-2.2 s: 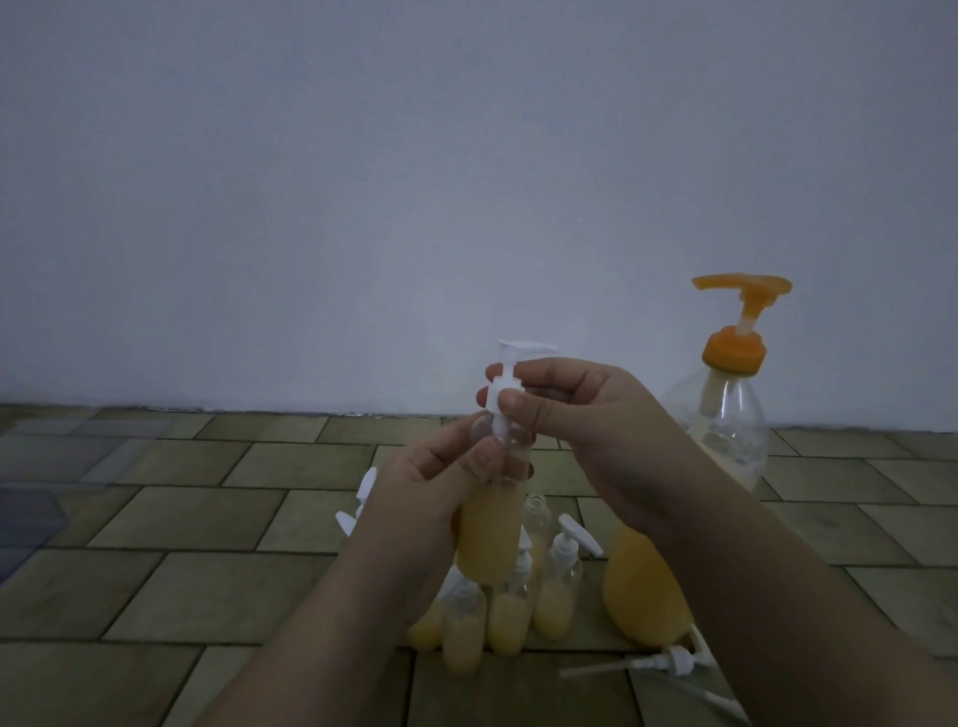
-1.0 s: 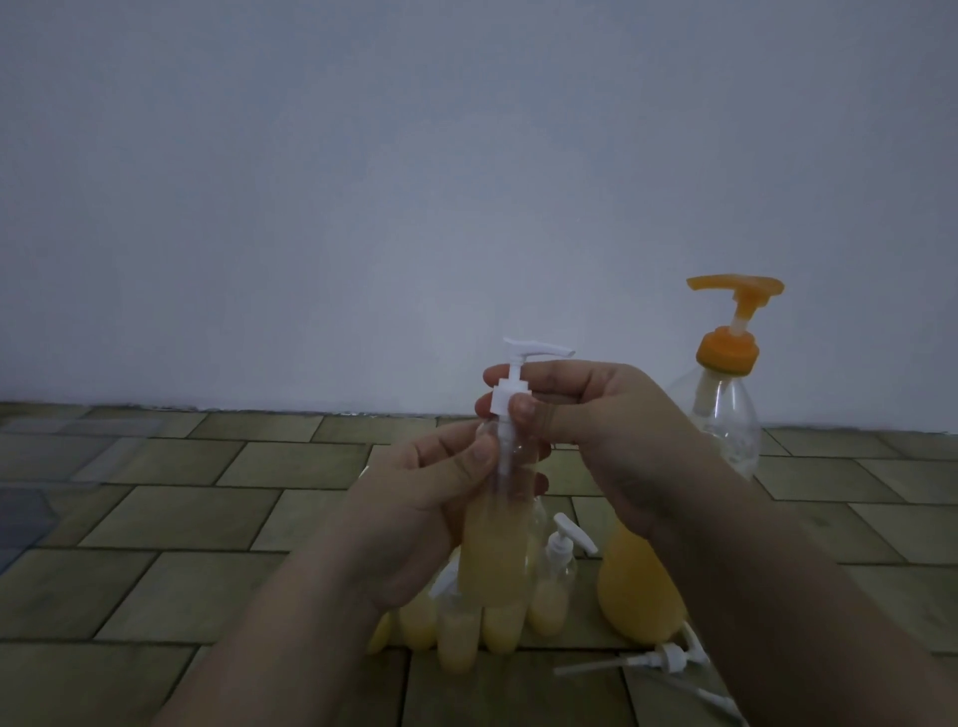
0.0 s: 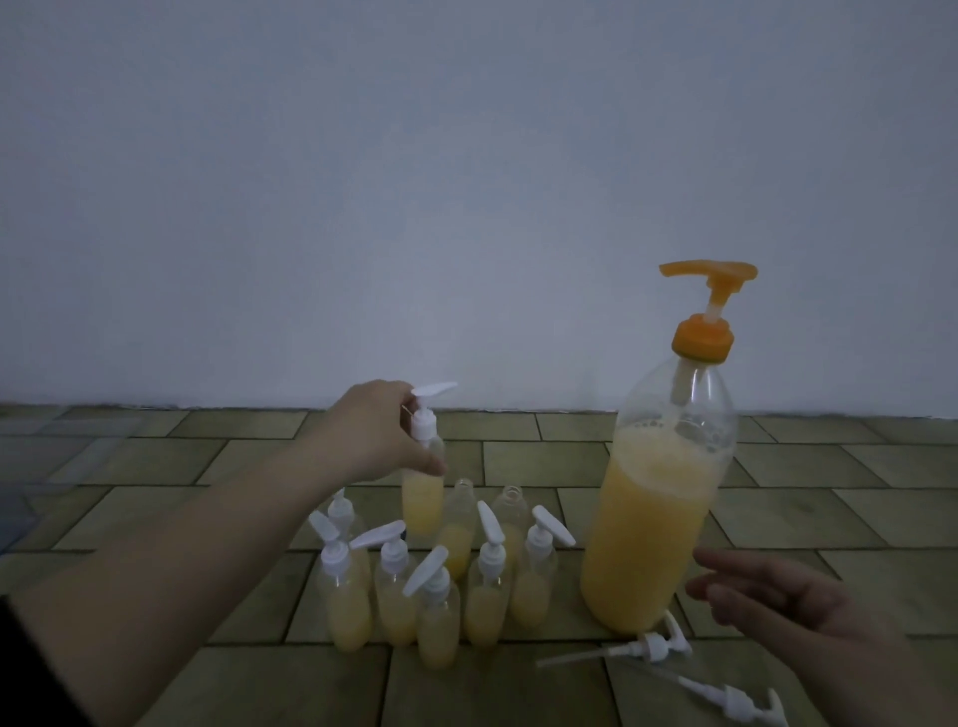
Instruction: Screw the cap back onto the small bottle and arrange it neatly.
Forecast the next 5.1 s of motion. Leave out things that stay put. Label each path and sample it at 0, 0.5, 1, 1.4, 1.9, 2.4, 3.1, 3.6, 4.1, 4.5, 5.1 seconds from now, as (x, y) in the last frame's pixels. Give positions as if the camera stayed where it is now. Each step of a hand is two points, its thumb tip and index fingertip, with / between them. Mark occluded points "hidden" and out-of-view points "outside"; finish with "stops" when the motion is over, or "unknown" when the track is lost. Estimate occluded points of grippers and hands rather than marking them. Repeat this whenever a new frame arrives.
small clear bottle of yellow liquid: (424, 489) (416, 527) (410, 536) stops
small clear bottle of yellow liquid: (460, 528) (460, 528) (460, 528) (460, 528) (460, 539) (462, 476) (445, 420) (445, 435) (462, 473) (476, 462) (485, 465)
white pump cap: (424, 415) (424, 474) (417, 495) (413, 497) (408, 499) stops
white pump cap: (653, 648) (653, 648) (654, 648) (656, 645) (662, 650) (663, 653) (716, 422) (647, 321) (482, 337) (501, 327) (502, 328)
left hand: (449, 469)/(424, 426) (436, 523)/(442, 481) (410, 527)/(403, 511) (473, 519)/(466, 456) (460, 532)/(467, 494) (468, 458)/(476, 430) (450, 380)/(468, 370) (473, 439)/(474, 379) (494, 445)/(503, 415) (475, 407)/(521, 408) (487, 406)/(534, 409)
right hand: (691, 603)/(686, 570) outside/(653, 661) outside/(643, 686) (626, 693)/(629, 637) (641, 718)/(647, 686) (627, 637)/(636, 626) (675, 426)/(689, 406) (632, 331)/(612, 314) (514, 296)/(523, 195) (502, 347)/(471, 314) (497, 325)/(498, 335)

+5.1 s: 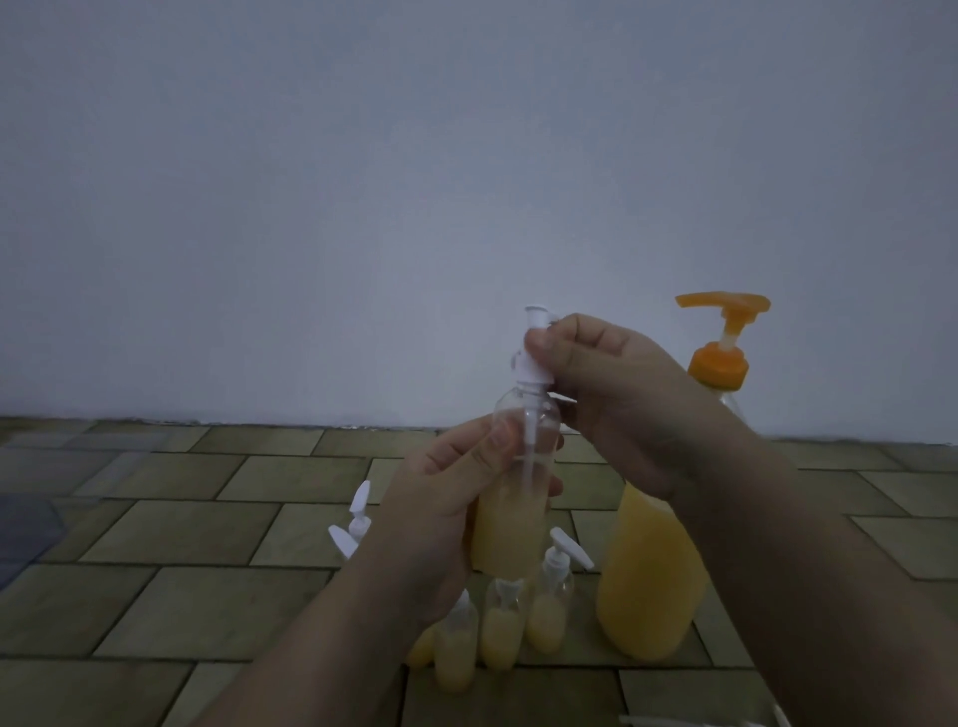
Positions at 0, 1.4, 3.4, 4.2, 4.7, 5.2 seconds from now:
small clear bottle of yellow liquid: (515, 486) (510, 485) hidden (479, 576) stops
small clear bottle of yellow liquid: (530, 547) (530, 547) (530, 547) (530, 547) (520, 525) (508, 499)
white pump cap: (531, 357) (531, 371) hidden (469, 522) stops
left hand: (515, 429)/(557, 432) (526, 453)/(541, 429) unknown
right hand: (524, 354)/(522, 362) (522, 380)/(505, 370) unknown

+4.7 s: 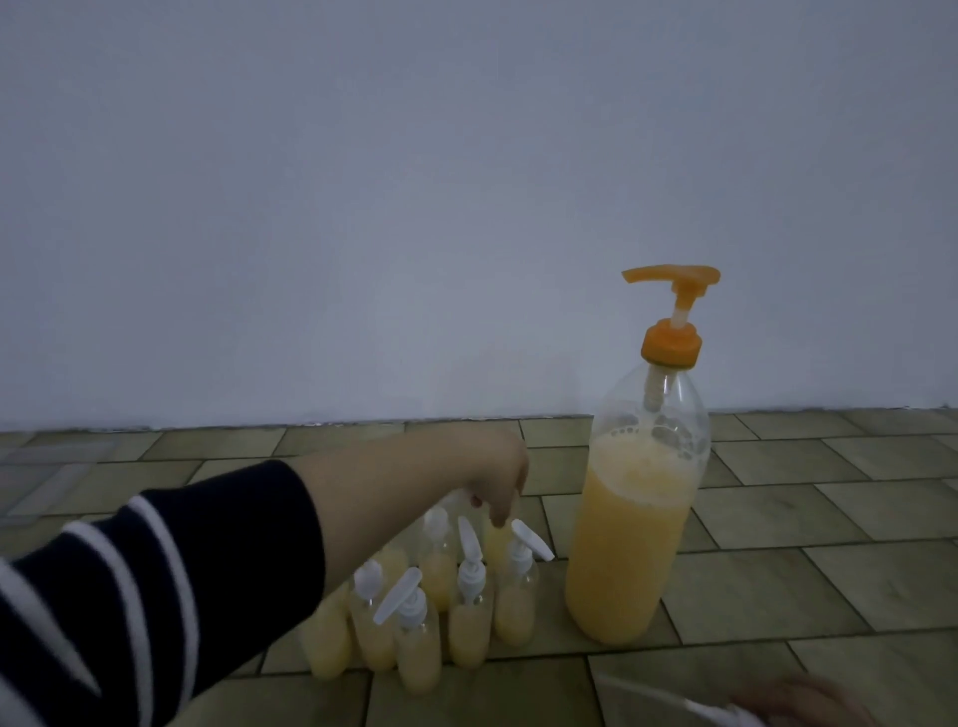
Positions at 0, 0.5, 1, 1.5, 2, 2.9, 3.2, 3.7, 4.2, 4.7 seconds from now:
small clear bottle of yellow liquid: (480, 524) (462, 499) (436, 463) (471, 492) (471, 484) (480, 487) (481, 476) (481, 477) (495, 469) (490, 453)
white pump cap: hidden hidden (633, 348) (498, 367) (485, 356) (495, 360) (492, 353) (491, 360) (502, 349) (501, 338)

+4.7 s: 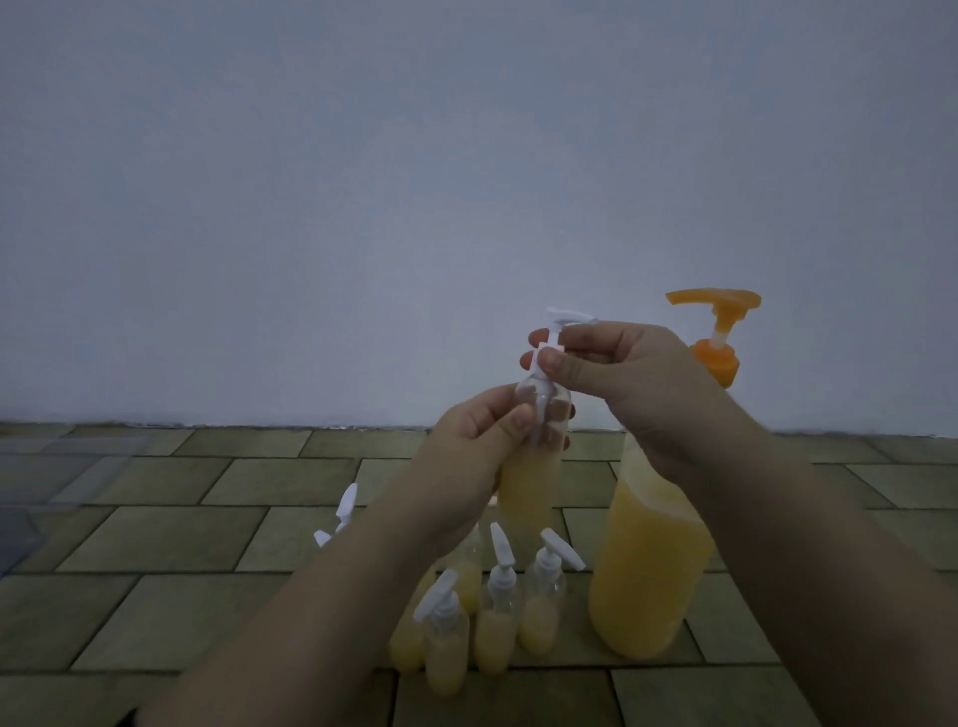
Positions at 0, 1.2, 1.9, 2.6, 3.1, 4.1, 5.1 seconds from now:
small clear bottle of yellow liquid: hidden (410, 562) (410, 562) (407, 547) (407, 539) (413, 525) (413, 525)
small clear bottle of yellow liquid: (533, 462) (534, 542) (524, 552) hidden hidden (509, 539) (527, 544)
small clear bottle of yellow liquid: hidden (345, 561) (345, 561) (359, 562) (364, 537) (375, 524) (375, 524)
white pump cap: hidden (407, 515) (407, 515) (407, 510) (406, 492) (409, 456) (409, 456)
white pump cap: (548, 352) (530, 475) (528, 511) hidden hidden (520, 507) (532, 507)
left hand: (529, 400)/(562, 393) (337, 435)/(354, 413) (294, 479)/(310, 457) (332, 600)/(352, 558) (358, 553)/(367, 531) (309, 515)/(314, 511) (481, 540)/(486, 522)
right hand: (541, 352)/(528, 343) (522, 471)/(527, 459) (531, 506)/(524, 479) (405, 547)/(386, 496) (395, 521)/(390, 499) (508, 443)/(486, 406) (532, 521)/(538, 503)

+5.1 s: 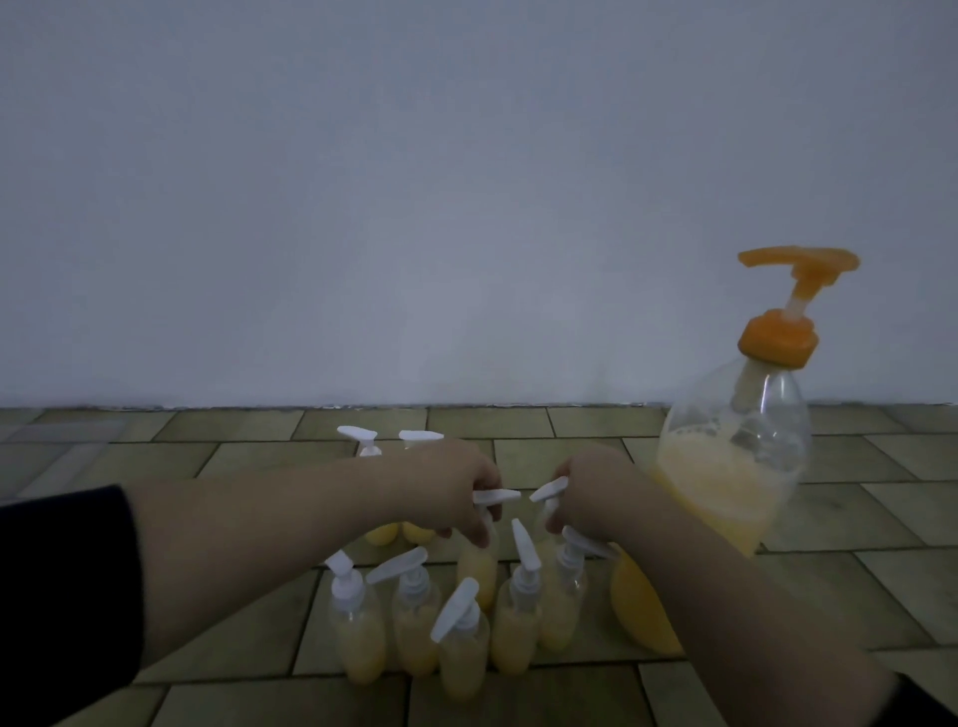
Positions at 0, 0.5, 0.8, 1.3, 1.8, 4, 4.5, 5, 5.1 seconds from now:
small clear bottle of yellow liquid: (477, 564) (473, 530) (468, 512) (465, 507) (465, 506) stops
small clear bottle of yellow liquid: (552, 543) (526, 519) (519, 509) stops
small clear bottle of yellow liquid: (359, 637) (359, 637) (359, 637) (359, 637) (359, 637) (355, 575) (366, 556) stops
small clear bottle of yellow liquid: (418, 631) (418, 631) (418, 631) (418, 631) (418, 631) hidden hidden (415, 554) (415, 554)
white pump cap: (485, 505) (490, 466) (493, 450) hidden hidden (473, 450) stops
white pump cap: (552, 498) (530, 463) (522, 455) stops
left hand: (499, 537)/(502, 514) (492, 488)/(492, 471) (480, 464)/(478, 458) (467, 447)/(475, 449) (476, 440)/(478, 439) (376, 594)/(361, 558) (391, 580)/(373, 542) (425, 648)/(419, 633) (464, 633)/(441, 594)
right hand: (553, 513)/(557, 491) (533, 489)/(532, 473) (515, 474)/(508, 450) (513, 463)/(533, 456) (514, 460)/(528, 448) unknown

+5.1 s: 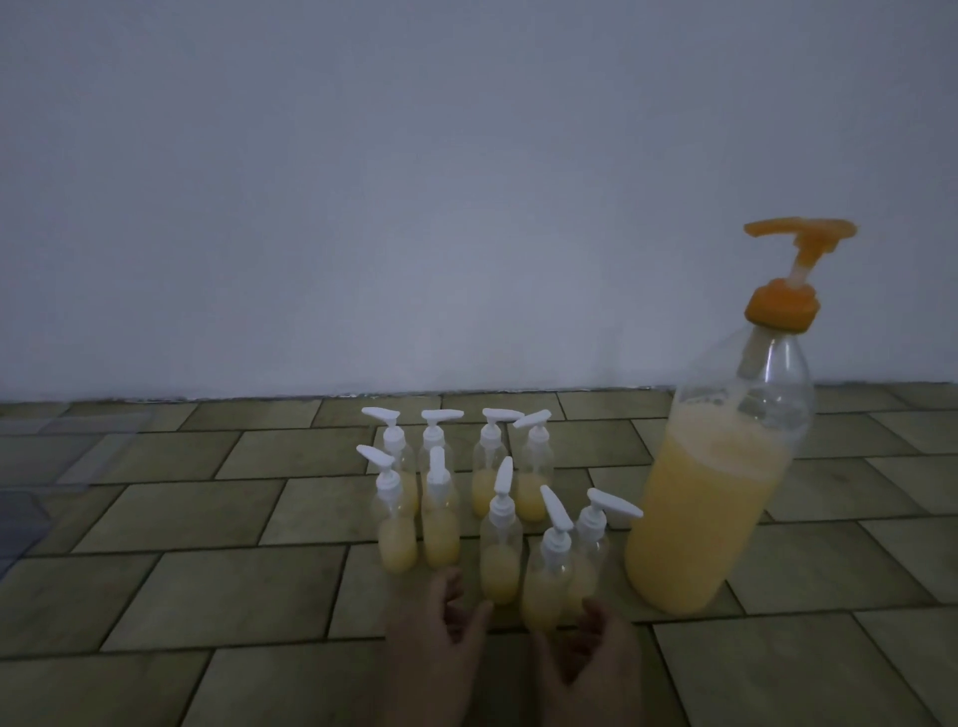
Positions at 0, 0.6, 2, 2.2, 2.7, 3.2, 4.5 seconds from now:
small clear bottle of yellow liquid: (500, 559) (505, 551) (501, 530) stops
small clear bottle of yellow liquid: (546, 586) (542, 566) (542, 527) stops
small clear bottle of yellow liquid: (585, 567) (585, 567) (599, 524) (593, 527) (551, 592) (467, 584) (470, 582)
large bottle with orange pump: (721, 454) (721, 454) (721, 454) (721, 454) (721, 454) (721, 454) (700, 431)
left hand: (489, 596)/(466, 562) (513, 556)/(494, 532) (516, 623)/(502, 586) (486, 672)/(477, 591) (438, 656)/(453, 622) (440, 612)/(440, 573) (689, 515)/(624, 477)
right hand: (521, 655)/(568, 607) (524, 581)/(557, 569) (573, 531)/(620, 499) (574, 527)/(609, 502) (531, 601)/(550, 559) (472, 603)/(467, 547) (674, 562)/(692, 489)

